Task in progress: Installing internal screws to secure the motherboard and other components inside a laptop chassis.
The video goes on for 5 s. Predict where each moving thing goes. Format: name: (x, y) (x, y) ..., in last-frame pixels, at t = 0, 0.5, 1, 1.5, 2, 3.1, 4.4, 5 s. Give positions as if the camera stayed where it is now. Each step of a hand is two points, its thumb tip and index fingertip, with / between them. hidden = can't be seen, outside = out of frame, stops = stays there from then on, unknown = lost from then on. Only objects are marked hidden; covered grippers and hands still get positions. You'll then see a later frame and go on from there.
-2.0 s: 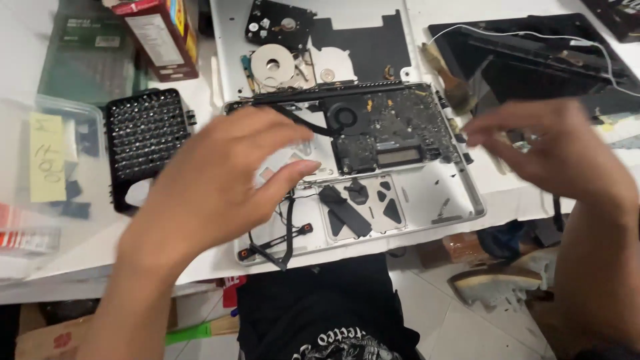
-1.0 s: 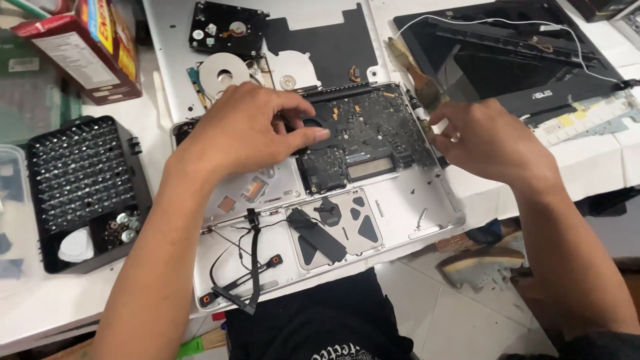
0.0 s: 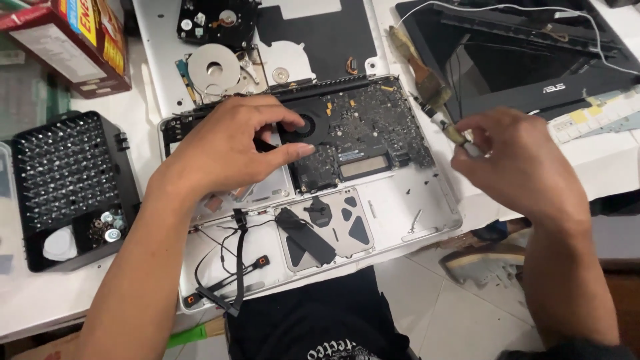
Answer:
black and white precision screwdriver: (455, 136) (552, 33) (408, 34) (428, 18) (434, 27) (396, 50) (369, 89) (381, 76)
left hand: (310, 150)/(306, 131) (339, 157)/(322, 113) (329, 166)/(298, 96) (350, 173)/(333, 101) (417, 185)/(424, 181) (257, 77)/(254, 99) (264, 77)/(264, 100) (270, 78)/(272, 103)
right hand: (457, 151)/(457, 130) outside (390, 34)/(393, 39) (408, 19)/(412, 9) (413, 22)/(421, 34) (375, 70)/(393, 45) (356, 100)/(374, 92) (367, 81)/(386, 67)

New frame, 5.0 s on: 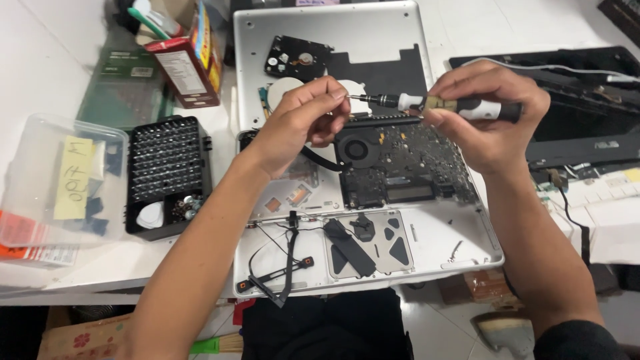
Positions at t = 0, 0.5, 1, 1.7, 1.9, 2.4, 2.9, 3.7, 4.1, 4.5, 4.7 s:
black and white precision screwdriver: (438, 104) (514, 86) (509, 91) (598, 256) (561, 255) (532, 255) (520, 151) (506, 139) (523, 167) (543, 186) (543, 205)
left hand: (344, 96)/(343, 116) (430, 229)/(417, 229) (425, 229)/(423, 236) (412, 244)/(409, 250) (419, 250)/(432, 256) (424, 248)/(429, 239) (405, 197)/(409, 181) (419, 193)/(417, 196) (450, 211)/(448, 210) (443, 239)/(426, 234) (440, 244)/(421, 240)
right hand: (426, 106)/(443, 97) (537, 37)/(508, 78) (532, 40)/(524, 64) (618, 227)/(628, 239) (565, 235)/(586, 244) (536, 228)/(552, 244) (532, 118)/(523, 132) (513, 102)/(501, 118) (532, 134)/(516, 150) (569, 157)/(562, 170) (563, 179)/(554, 195)

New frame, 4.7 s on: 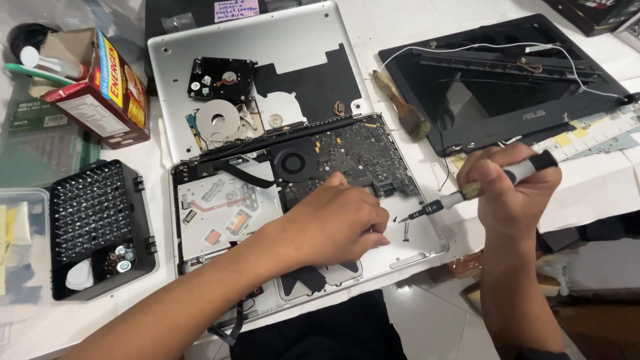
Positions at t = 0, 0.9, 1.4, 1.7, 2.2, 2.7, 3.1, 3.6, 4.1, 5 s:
black and white precision screwdriver: (472, 190) (474, 220) (356, 107) (351, 111) (350, 121) (345, 130) (338, 117) (337, 114) stops
left hand: (386, 245)/(369, 243) (363, 220)/(358, 220) (292, 160)/(288, 162) (293, 164)/(293, 164) (297, 167)/(298, 163) (295, 168)/(294, 165) (284, 160)/(287, 166) (290, 163)/(287, 173) (295, 167)/(288, 176) (295, 164)/(276, 178)
right hand: (483, 163)/(482, 178) (485, 206)/(483, 211) (356, 78)/(361, 85) (345, 97)/(355, 95) (345, 110)/(355, 105) (335, 130)/(348, 117) (341, 118)/(360, 88) (331, 120)/(357, 73) (328, 122)/(350, 58) (325, 119)/(364, 38)

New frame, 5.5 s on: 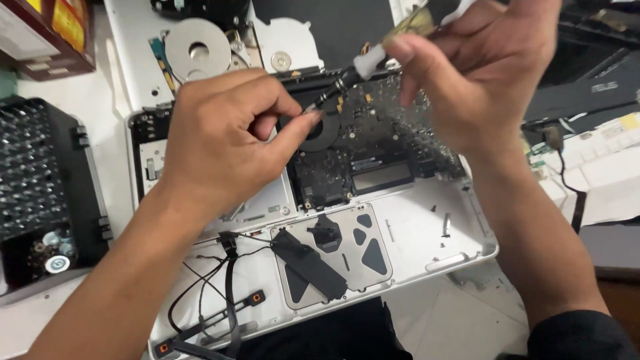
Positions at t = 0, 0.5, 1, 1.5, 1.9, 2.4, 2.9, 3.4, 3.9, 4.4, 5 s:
black and white precision screwdriver: (410, 30) (412, 20) outside outside (495, 4) (484, 12) (481, 11) outside outside outside outside
left hand: (319, 113)/(291, 127) (326, 116)/(294, 108) (324, 143)/(316, 115) (341, 172)/(332, 112) (380, 185)/(372, 101) (368, 178)/(363, 94) (361, 177)/(348, 80) (354, 177)/(339, 83) (343, 168)/(316, 72) (343, 167)/(323, 71) (345, 166)/(321, 75)
right hand: (394, 24)/outside (402, 24)/outside outside outside (477, 10)/(523, 9) (476, 11)/outside (469, 13)/outside outside outside outside outside

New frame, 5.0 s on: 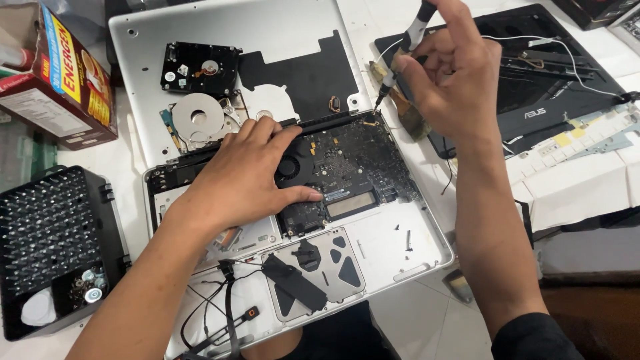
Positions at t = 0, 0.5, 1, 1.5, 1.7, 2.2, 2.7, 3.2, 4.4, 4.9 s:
black and white precision screwdriver: (403, 52) (415, 90) (395, 52) (379, 51) (376, 62) (377, 58) (382, 55) (381, 57) (384, 68) (378, 64)
left hand: (322, 198)/(298, 127) (322, 198)/(298, 129) (321, 198)/(299, 129) (319, 196)/(299, 133) (320, 196)/(298, 140) (320, 197)/(298, 129) stops
right hand: (397, 53)/(421, 1) (411, 89)/(438, 19) (395, 40)/outside (374, 44)/outside (373, 57)/(390, 3) (379, 57)/(388, 10) (381, 58)/(391, 1) (378, 63)/(389, 8) (380, 71)/(398, 18) (371, 75)/(387, 16)

